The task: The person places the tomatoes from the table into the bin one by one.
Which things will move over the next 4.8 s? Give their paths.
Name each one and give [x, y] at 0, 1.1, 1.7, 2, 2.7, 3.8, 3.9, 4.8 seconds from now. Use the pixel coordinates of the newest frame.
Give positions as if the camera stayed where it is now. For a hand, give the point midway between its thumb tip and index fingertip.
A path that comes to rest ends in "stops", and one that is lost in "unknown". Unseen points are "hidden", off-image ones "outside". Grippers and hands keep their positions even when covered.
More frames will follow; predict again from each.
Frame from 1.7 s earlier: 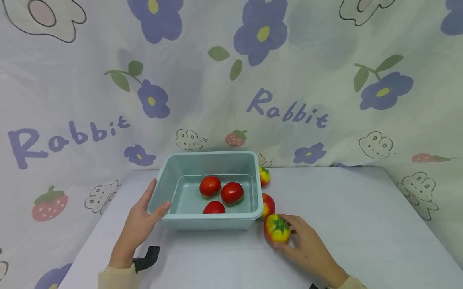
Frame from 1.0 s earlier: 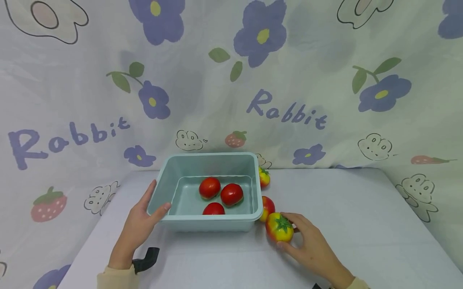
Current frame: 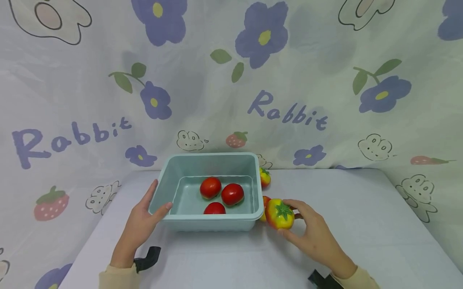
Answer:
yellow-red tomato with green stem: [279, 214] [272, 193] [261, 190] [256, 189] [248, 189] [240, 207] stops
right hand: [273, 217] [266, 197] [255, 194] [250, 193] [241, 193] [236, 193] [239, 192] [258, 181]

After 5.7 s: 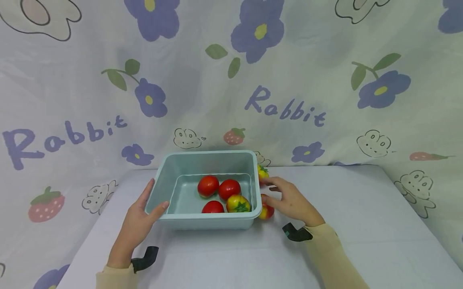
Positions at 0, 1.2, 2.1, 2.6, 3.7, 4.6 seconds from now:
yellow-red tomato with green stem: [266, 208] [266, 205] [268, 200] [272, 193] [277, 179] [270, 176]
right hand: [252, 191] [250, 208] [254, 201] [260, 193] [267, 178] [262, 175]

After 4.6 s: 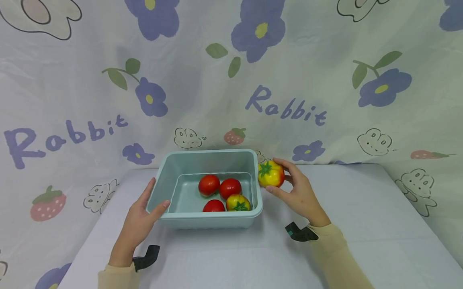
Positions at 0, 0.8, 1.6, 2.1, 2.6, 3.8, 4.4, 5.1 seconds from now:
yellow-red tomato with green stem: [271, 174] [265, 170] [257, 171] [249, 174] [242, 186] stops
right hand: [263, 173] [258, 169] [249, 171] [241, 175] [243, 173] [260, 164] [256, 163] [253, 171]

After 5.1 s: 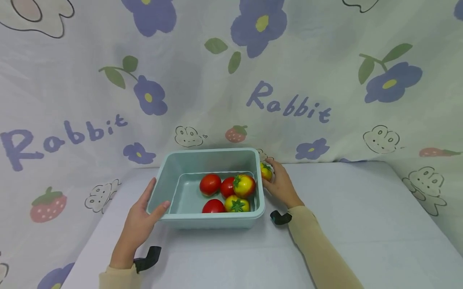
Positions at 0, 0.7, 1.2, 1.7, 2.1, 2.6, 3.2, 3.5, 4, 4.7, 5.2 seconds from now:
yellow-red tomato with green stem: [265, 172] [265, 172] [266, 172] [267, 166] [270, 162] [273, 159] [274, 156] [272, 157] [262, 163] [241, 177] [230, 186]
right hand: [256, 170] [254, 171] [255, 171] [258, 165] [261, 160] [264, 158] [265, 155] [264, 157] [253, 165] [231, 180] [219, 190]

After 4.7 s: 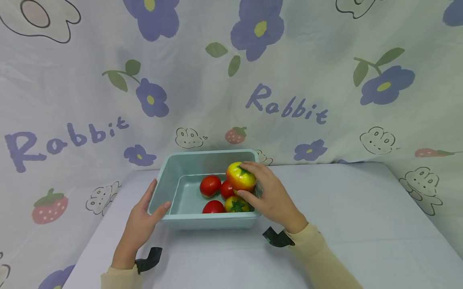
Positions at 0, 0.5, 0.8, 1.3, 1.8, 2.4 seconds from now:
yellow-red tomato with green stem: [241, 177] [230, 185] [227, 186] [223, 206] stops
right hand: [231, 180] [219, 190] [217, 192] [215, 197] [215, 196] [219, 194]

